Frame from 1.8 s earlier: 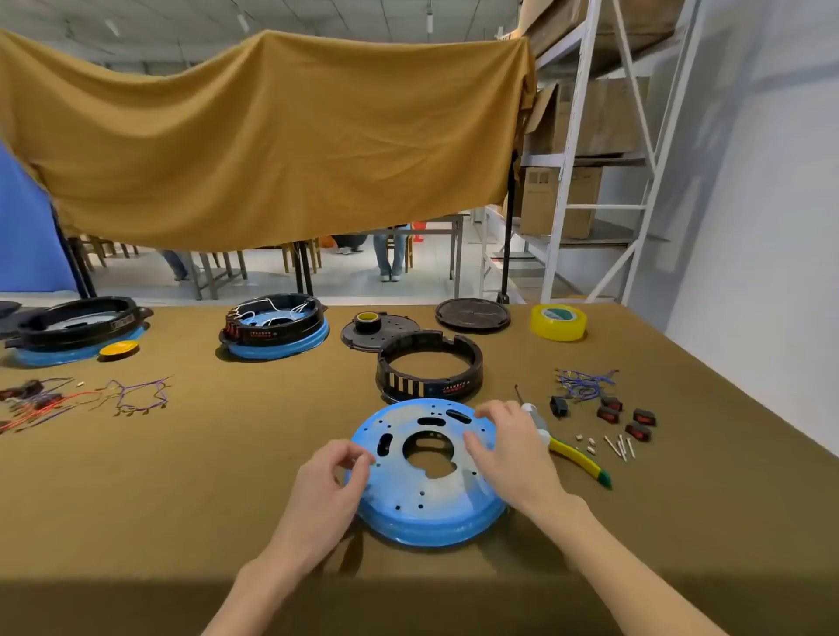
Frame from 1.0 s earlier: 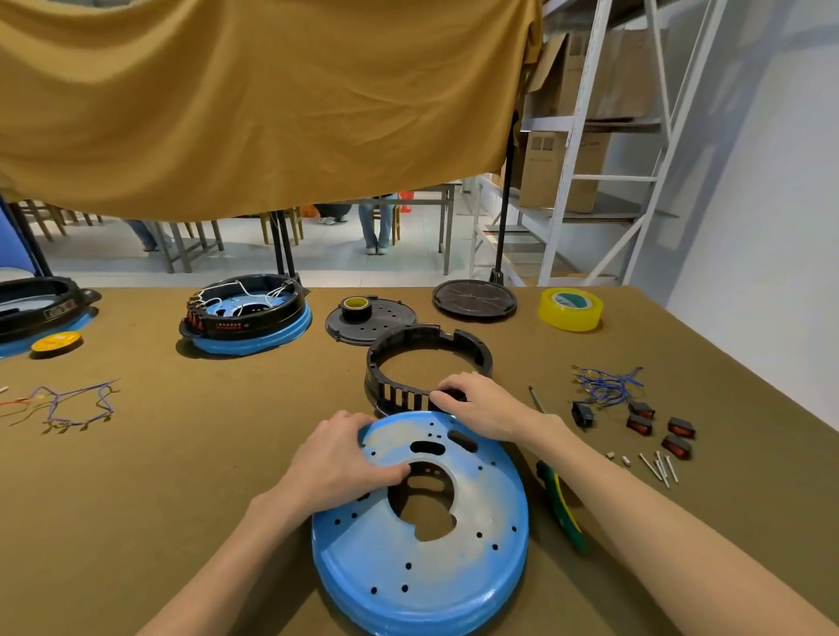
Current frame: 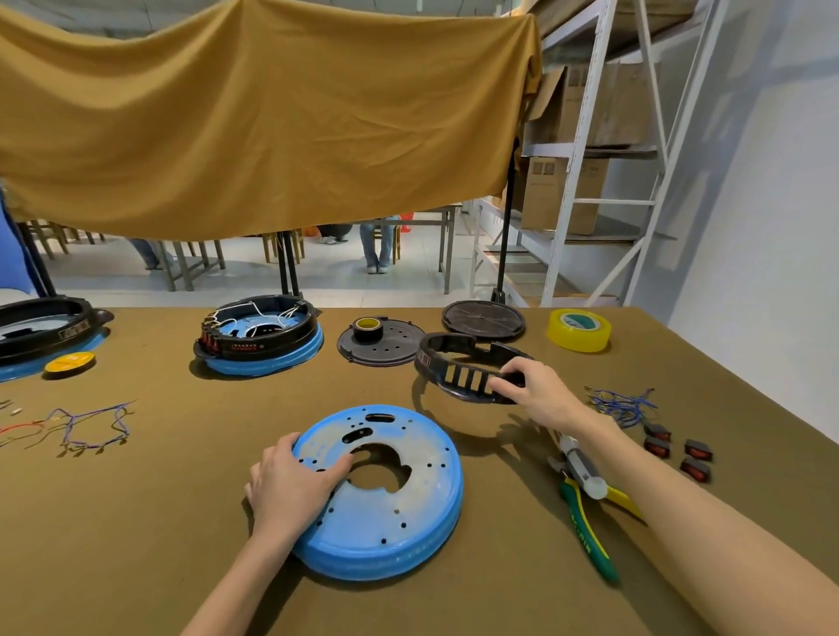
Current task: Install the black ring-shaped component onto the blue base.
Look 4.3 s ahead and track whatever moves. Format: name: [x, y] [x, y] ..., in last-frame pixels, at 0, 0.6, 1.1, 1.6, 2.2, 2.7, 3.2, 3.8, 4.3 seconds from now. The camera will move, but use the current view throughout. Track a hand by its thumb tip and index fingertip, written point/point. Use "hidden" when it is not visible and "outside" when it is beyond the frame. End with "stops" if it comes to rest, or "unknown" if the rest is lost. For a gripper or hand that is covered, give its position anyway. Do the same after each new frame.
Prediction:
blue round base with holes: [376, 489] [431, 473] stops
black slotted plastic ring: [472, 367] [430, 422] [435, 432] [439, 373] [437, 438] [436, 439] [439, 439] [425, 394] [449, 372]
left hand: [350, 449]/[296, 431] [354, 404]/[350, 398] [382, 423]/[364, 403] [399, 419]/[358, 348] [373, 479]/[385, 401] [374, 483]/[356, 394] [359, 407]/[373, 418] [340, 396]/[348, 389] [384, 404]/[393, 372]
right hand: [489, 380]/[495, 381] [464, 447]/[470, 442] [491, 414]/[503, 390] [510, 378]/[508, 353] [501, 409]/[484, 378] [495, 400]/[493, 385] [496, 396]/[499, 408] [500, 371]/[502, 364] [541, 340]/[513, 358]

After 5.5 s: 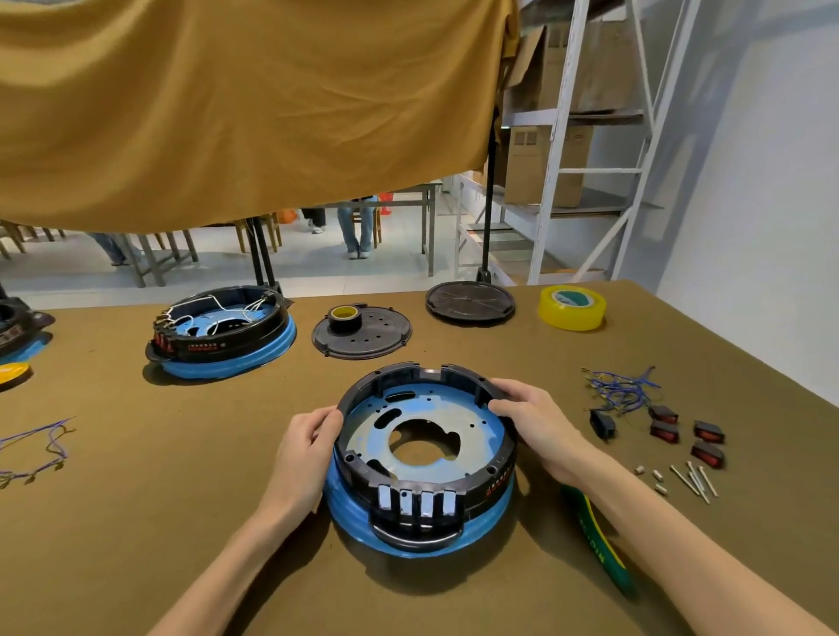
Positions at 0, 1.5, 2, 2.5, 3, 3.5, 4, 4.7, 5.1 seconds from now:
blue round base with holes: [421, 469] [421, 469] [421, 469] [421, 469] [421, 469] [421, 469] [421, 469] [433, 493] [429, 495]
black slotted plastic ring: [425, 449] [434, 446] [436, 458] [441, 460] [443, 459] [442, 458] [443, 459] [450, 462] [451, 469]
left hand: [336, 406]/[351, 408] [339, 412]/[351, 415] [346, 418]/[359, 418] [349, 421]/[360, 421] [350, 418]/[362, 419] [349, 418]/[361, 419] [350, 426]/[354, 417] [435, 420]/[448, 392] [421, 420]/[429, 376]
right hand: [490, 399]/[478, 383] [494, 376]/[478, 361] [498, 395]/[483, 384] [481, 393]/[478, 394] [488, 397]/[486, 397] [484, 391]/[486, 405] [477, 387]/[474, 394] [504, 399]/[462, 375] [500, 401]/[522, 423]

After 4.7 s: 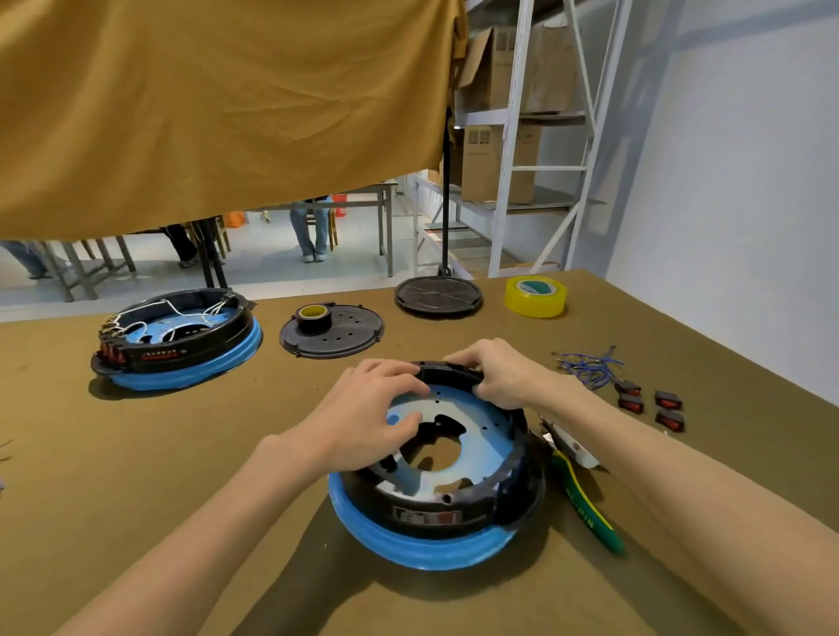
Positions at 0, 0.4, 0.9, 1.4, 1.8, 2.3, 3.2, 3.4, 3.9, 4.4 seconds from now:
blue round base with holes: [433, 476] [431, 481] [439, 487] [437, 487] [438, 488] [448, 491] [448, 482] [450, 492] [451, 491] [422, 466]
black slotted plastic ring: [438, 450] [438, 456] [445, 461] [444, 460] [446, 462] [448, 464] [441, 462] [444, 468] [448, 474] [426, 456]
left hand: [423, 408]/[432, 380] [407, 410]/[411, 366] [380, 418]/[372, 374] [373, 419]/[366, 371] [374, 418]/[367, 370] [409, 435]/[379, 390] [471, 446]/[477, 426] [467, 456]/[473, 434] [454, 451]/[462, 453] [361, 391]/[370, 398]
right hand: [485, 384]/[441, 364] [482, 385]/[503, 406] [454, 376]/[465, 390] [466, 377]/[461, 380] [468, 380]/[460, 379] [462, 377]/[452, 377] [472, 382]/[466, 380] [489, 388]/[485, 384] [502, 393]/[499, 393] [470, 376]/[464, 369]

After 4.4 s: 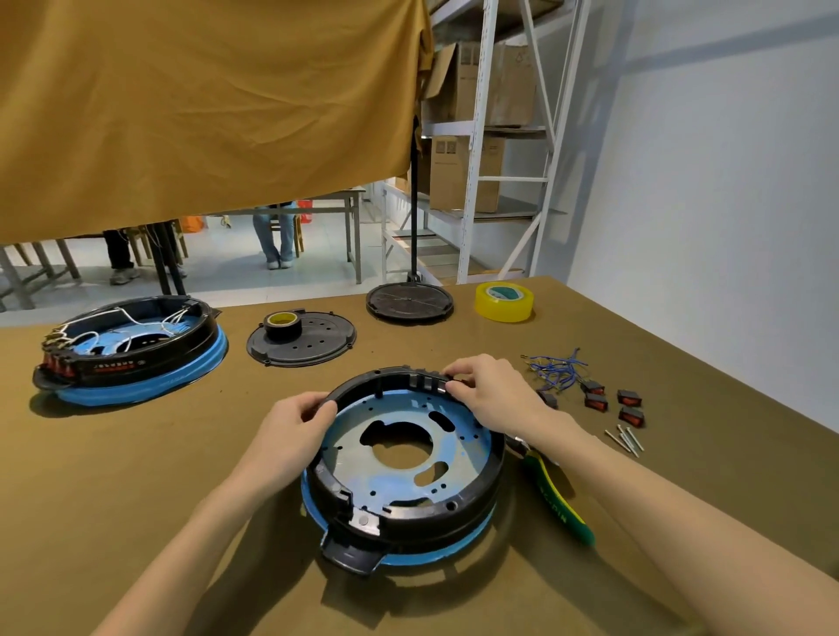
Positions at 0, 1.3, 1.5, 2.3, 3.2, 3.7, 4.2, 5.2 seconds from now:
blue round base with holes: [400, 472] [401, 471] [401, 471] [401, 471] [401, 500] [401, 505] [400, 504] [397, 490]
left hand: [336, 398]/[346, 405] [319, 384]/[319, 414] [321, 385]/[314, 420] [352, 369]/[361, 362] [452, 464]/[448, 423] [454, 467]/[453, 425] [462, 446]/[454, 423] [509, 493]/[458, 447]
right hand: [446, 381]/[439, 373] [445, 373]/[439, 366] [445, 375]/[439, 367] [465, 384]/[460, 398] [470, 400]/[449, 390] [464, 390]/[450, 377] [451, 389]/[439, 378] [461, 399]/[450, 386]

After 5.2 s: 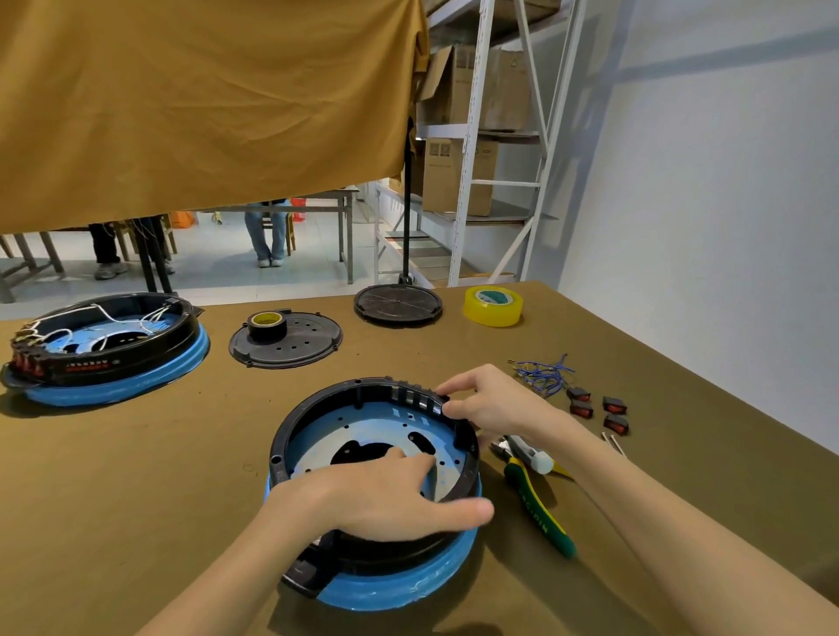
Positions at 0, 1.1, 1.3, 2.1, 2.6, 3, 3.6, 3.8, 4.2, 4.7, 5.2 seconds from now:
gray-handled screwdriver: [527, 452] [527, 452] [527, 452] [526, 411] [491, 404] stops
green and yellow cutting pliers: [532, 488] [532, 488] [532, 488] [532, 488] [545, 483] [517, 484] [517, 484] [517, 484] [517, 484] [504, 484] [529, 488]
left hand: [488, 503]/[440, 454] [476, 447]/[467, 404] [472, 444]/[464, 404] [474, 447]/[469, 405] [476, 444]/[470, 403] [472, 440]/[470, 402] [458, 436]/[468, 407] [460, 441]/[442, 418] [429, 441]/[434, 408] [457, 442]/[475, 414] [474, 517]/[473, 425]
right hand: [445, 404]/[434, 391] [585, 438]/[566, 439] [571, 448]/[561, 449] [498, 410]/[527, 421] [535, 459]/[547, 452] [570, 424]/[575, 439] [552, 424]/[550, 430] [488, 403]/[486, 411] [460, 424]/[453, 424] [471, 459]/[478, 438] [488, 459]/[507, 445]

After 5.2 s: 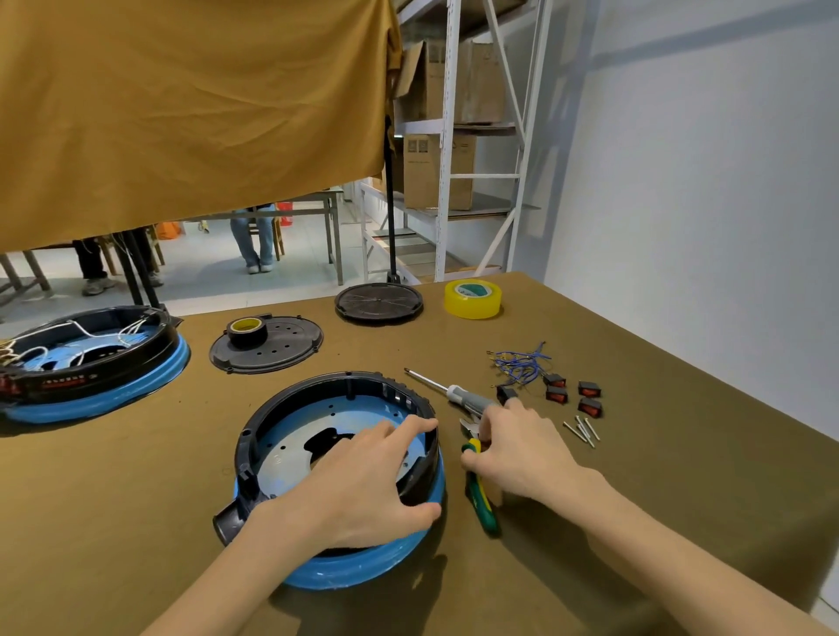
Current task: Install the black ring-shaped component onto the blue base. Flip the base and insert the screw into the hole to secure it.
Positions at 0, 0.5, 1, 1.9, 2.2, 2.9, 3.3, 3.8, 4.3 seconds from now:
blue round base with holes: [338, 483] [338, 485] [331, 483] [322, 484] [331, 443] [382, 444] [370, 470] [370, 513] [370, 510]
black slotted plastic ring: [337, 463] [337, 467] [329, 463] [304, 454] [320, 397] [333, 456] [349, 481] [368, 510] [373, 507]
green and yellow cutting pliers: [489, 472] [470, 476] stops
left hand: [443, 505]/[442, 416] [425, 523]/[434, 417] [427, 519]/[430, 407] [429, 458]/[416, 380] [376, 365]/[365, 308] [307, 371]/[309, 342] [279, 426]/[292, 421] [301, 444]/[303, 459] [315, 439]/[312, 462]
right hand: [462, 448]/[481, 433] [419, 409]/[422, 432] [414, 408]/[422, 425] [407, 385]/[419, 415] [415, 361]/[404, 360] [375, 330]/[366, 335] [379, 388]/[399, 379] [384, 432]/[407, 432] [518, 408]/[514, 413]

